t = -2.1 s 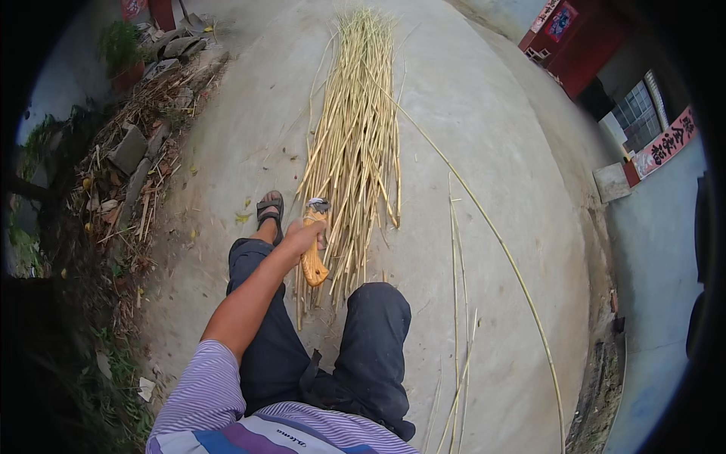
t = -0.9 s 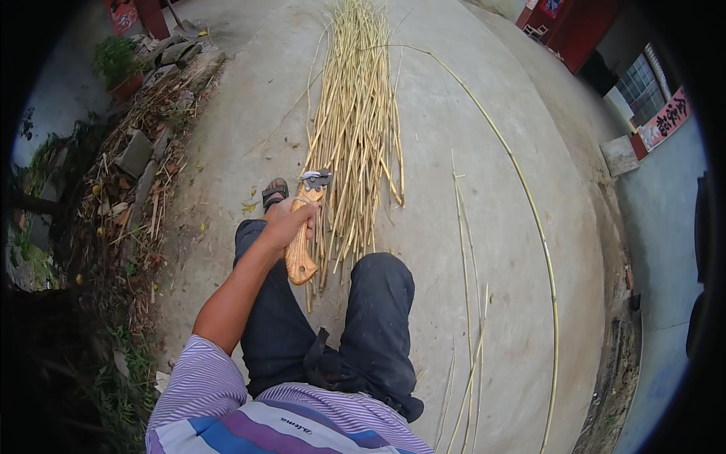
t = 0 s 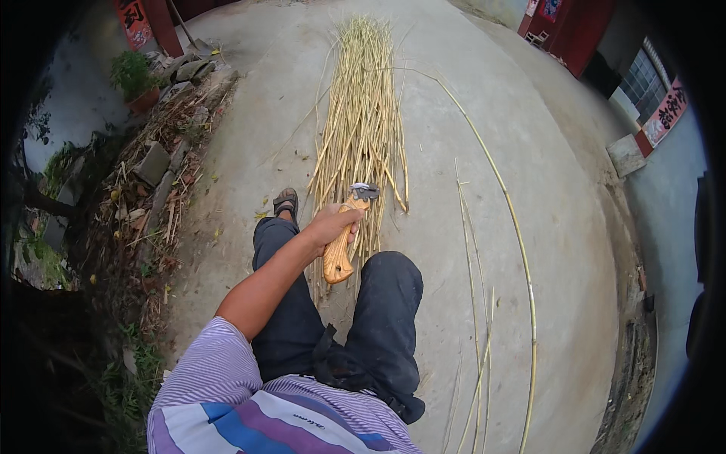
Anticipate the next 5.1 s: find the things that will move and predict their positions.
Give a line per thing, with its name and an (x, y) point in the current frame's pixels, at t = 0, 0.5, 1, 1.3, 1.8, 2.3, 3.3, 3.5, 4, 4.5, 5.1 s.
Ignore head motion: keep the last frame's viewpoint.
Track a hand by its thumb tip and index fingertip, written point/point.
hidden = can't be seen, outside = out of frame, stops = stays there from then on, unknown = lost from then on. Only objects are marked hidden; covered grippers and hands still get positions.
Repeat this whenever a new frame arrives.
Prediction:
wooden-handled stripping tool: (345, 230) (352, 234) (320, 265) (340, 309) (343, 326) (338, 319) (341, 238) (353, 218) (355, 238) (309, 183) (346, 222)
long thin bamboo stalk: (518, 236) (664, 306) (563, 255) (513, 207) (476, 165) (469, 167) (418, 149) (410, 137) (382, 139) (350, 185) (374, 199)
left hand: (361, 212)/(357, 220) (367, 215)/(361, 225) (340, 248)/(331, 253) (358, 301)/(350, 304) (360, 329)/(353, 328) (351, 324)/(348, 323) (361, 245)/(349, 237) (376, 216)/(365, 215) (374, 230)/(366, 232) (322, 157)/(320, 167) (354, 198)/(350, 204)
right hand: (484, 411)/(490, 411) outside (531, 297)/(521, 295) (501, 213)/(485, 214) (468, 167)/(444, 161) (455, 172)/(433, 166) (453, 157)/(434, 158) (406, 244)/(395, 240) (390, 248)/(381, 258) (421, 385)/(417, 383) (404, 284)/(397, 293)

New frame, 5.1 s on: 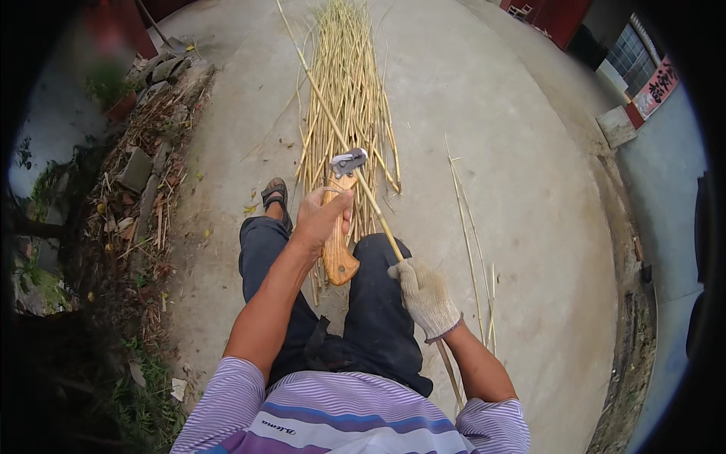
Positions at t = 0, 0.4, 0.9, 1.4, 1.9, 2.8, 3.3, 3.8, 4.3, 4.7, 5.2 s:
wooden-handled stripping tool: (338, 213) (292, 169) (319, 202) (352, 212) (346, 214) (381, 260) (412, 296) (362, 190) (398, 239) (356, 185) (399, 270)
long thin bamboo stalk: (365, 187) (362, 227) (359, 215) (399, 237) (393, 234) (423, 247) (459, 255) (429, 275) (446, 247) (428, 256) (440, 249)
left hand: (344, 188)/(340, 194) (302, 146)/(300, 154) (326, 175)/(327, 184) (365, 190)/(361, 197) (359, 193)/(356, 202) (406, 245)/(396, 250) (437, 285)/(422, 285) (379, 167)/(373, 175) (414, 215)/(408, 223) (370, 163)/(368, 170) (419, 250)/(410, 257)
right hand: (405, 274)/(397, 283) (450, 377)/(443, 380) (392, 284)/(390, 285) (436, 337)/(426, 339) (417, 314)/(414, 315) (426, 296)/(421, 295) (446, 302)/(445, 300) (434, 367)/(433, 362) (433, 276)/(422, 279) (433, 349)/(423, 349) (427, 274)/(422, 279)

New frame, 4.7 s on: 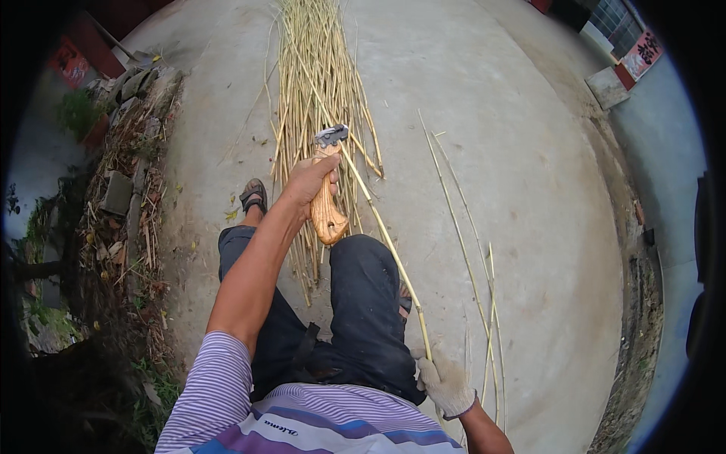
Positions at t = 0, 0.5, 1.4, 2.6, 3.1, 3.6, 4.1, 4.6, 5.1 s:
wooden-handled stripping tool: (326, 184) (381, 275) (226, 192) (274, 215) (259, 211) (254, 212) (262, 212) (271, 213) (281, 297)
long thin bamboo stalk: (403, 272) (417, 258) (440, 308) (482, 274) (487, 263) stops
long thin bamboo stalk: hidden hidden hidden hidden hidden hidden (323, 143) (342, 122) (398, 108)
left hand: (338, 158)/(338, 165) (400, 252)/(392, 258) (234, 170)/(241, 168) (280, 191)/(280, 198) (264, 190)/(267, 200) (259, 194)/(266, 205) (263, 190)/(267, 198) (271, 191)/(274, 198) (294, 287)/(296, 289)
right hand: (424, 356)/(416, 354) (413, 276)/(409, 279) (452, 314)/(455, 315) (465, 266)/(468, 268) (332, 210)/(331, 213) (323, 221)/(328, 219) (325, 172)/(326, 160) (340, 134)/(331, 146) (386, 118)/(374, 123)

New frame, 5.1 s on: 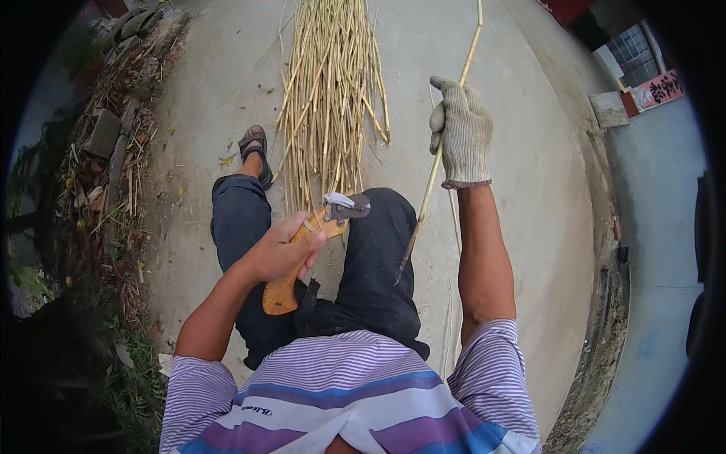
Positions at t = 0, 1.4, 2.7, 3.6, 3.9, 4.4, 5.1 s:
wooden-handled stripping tool: (305, 244) (326, 293) (354, 210) (349, 212) (246, 141) (334, 209) (288, 169)
long thin bamboo stalk: (463, 79) (477, 111) (399, 105) (372, 135) (312, 173) (356, 169) (346, 198)
left hand: (325, 233)/(319, 238) (340, 301)/(327, 283) (379, 192)/(370, 200) (363, 176)/(357, 188) (249, 111)/(253, 122) (343, 175)/(340, 188) (293, 134)/(297, 146)
right hand: (452, 84)/(434, 87) (468, 111)/(451, 101) (387, 220)/(384, 212) (406, 294)/(405, 291) (421, 347)/(421, 341) (379, 234)/(369, 238) (405, 301)/(398, 293)

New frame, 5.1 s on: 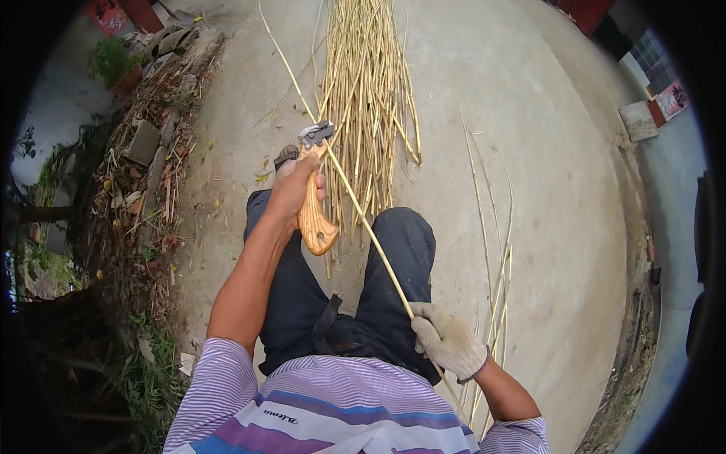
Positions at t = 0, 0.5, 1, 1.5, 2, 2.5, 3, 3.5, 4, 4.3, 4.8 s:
wooden-handled stripping tool: (310, 187) (256, 158) (339, 195) (198, 127) (315, 177) (344, 182) (342, 219) (314, 166) (312, 166) (298, 160) (287, 160)
long thin bamboo stalk: (363, 216) (346, 239) (394, 238) (419, 306) (498, 335) (490, 393) (483, 363) hidden hidden hidden hidden
left hand: (314, 155)/(318, 166) (264, 130)/(268, 140) (339, 160)/(342, 168) (202, 105)/(205, 108) (331, 151)/(331, 163) (360, 163)/(357, 173) (359, 198)/(354, 208) (318, 143)/(320, 153) (316, 146)/(322, 159) (296, 138)/(305, 153) (286, 143)/(295, 159)
right hand: (418, 319)/(413, 311) (415, 351)/(412, 346) (414, 294)/(409, 291) (465, 381)/(463, 376) (491, 328)/(493, 331) (487, 397)/(486, 397) (478, 367)/(478, 366) (422, 215)/(420, 212) (347, 190)/(355, 189) (347, 188)/(358, 194) (351, 203)/(353, 204)

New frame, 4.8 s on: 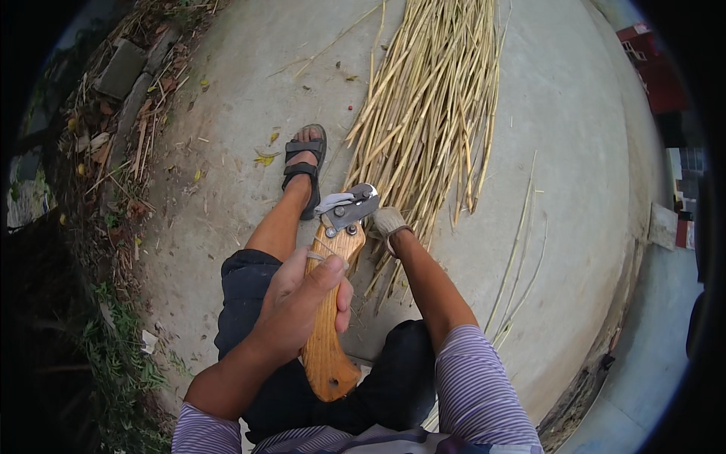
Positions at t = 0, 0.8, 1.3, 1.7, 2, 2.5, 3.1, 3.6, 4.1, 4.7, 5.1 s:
wooden-handled stripping tool: (329, 286) (342, 270) (349, 393) outside outside outside (347, 453) outside (420, 451) (417, 453) (412, 449)
thicker bamboo stalk: hidden (458, 156) (552, 298) (621, 354) (620, 380) (606, 377) (566, 407) (584, 433) (579, 378) (522, 379) (502, 373)
left hand: (335, 255)/(341, 268) (354, 231)/(348, 242) (381, 388)/(365, 376) outside/(349, 452) outside/(350, 453) outside/(347, 447) outside/(350, 445) outside outside/(437, 438) outside/(434, 438) (437, 452)/(431, 440)
right hand: (371, 221)/(372, 220) (433, 207)/(422, 213) (533, 317)/(507, 303) (599, 372)/(590, 330) (604, 392)/(602, 353) (586, 389)/(585, 353) (549, 417)/(540, 388) (577, 439)/(557, 426) (456, 446)/(443, 429) outside (447, 453)/(428, 449)

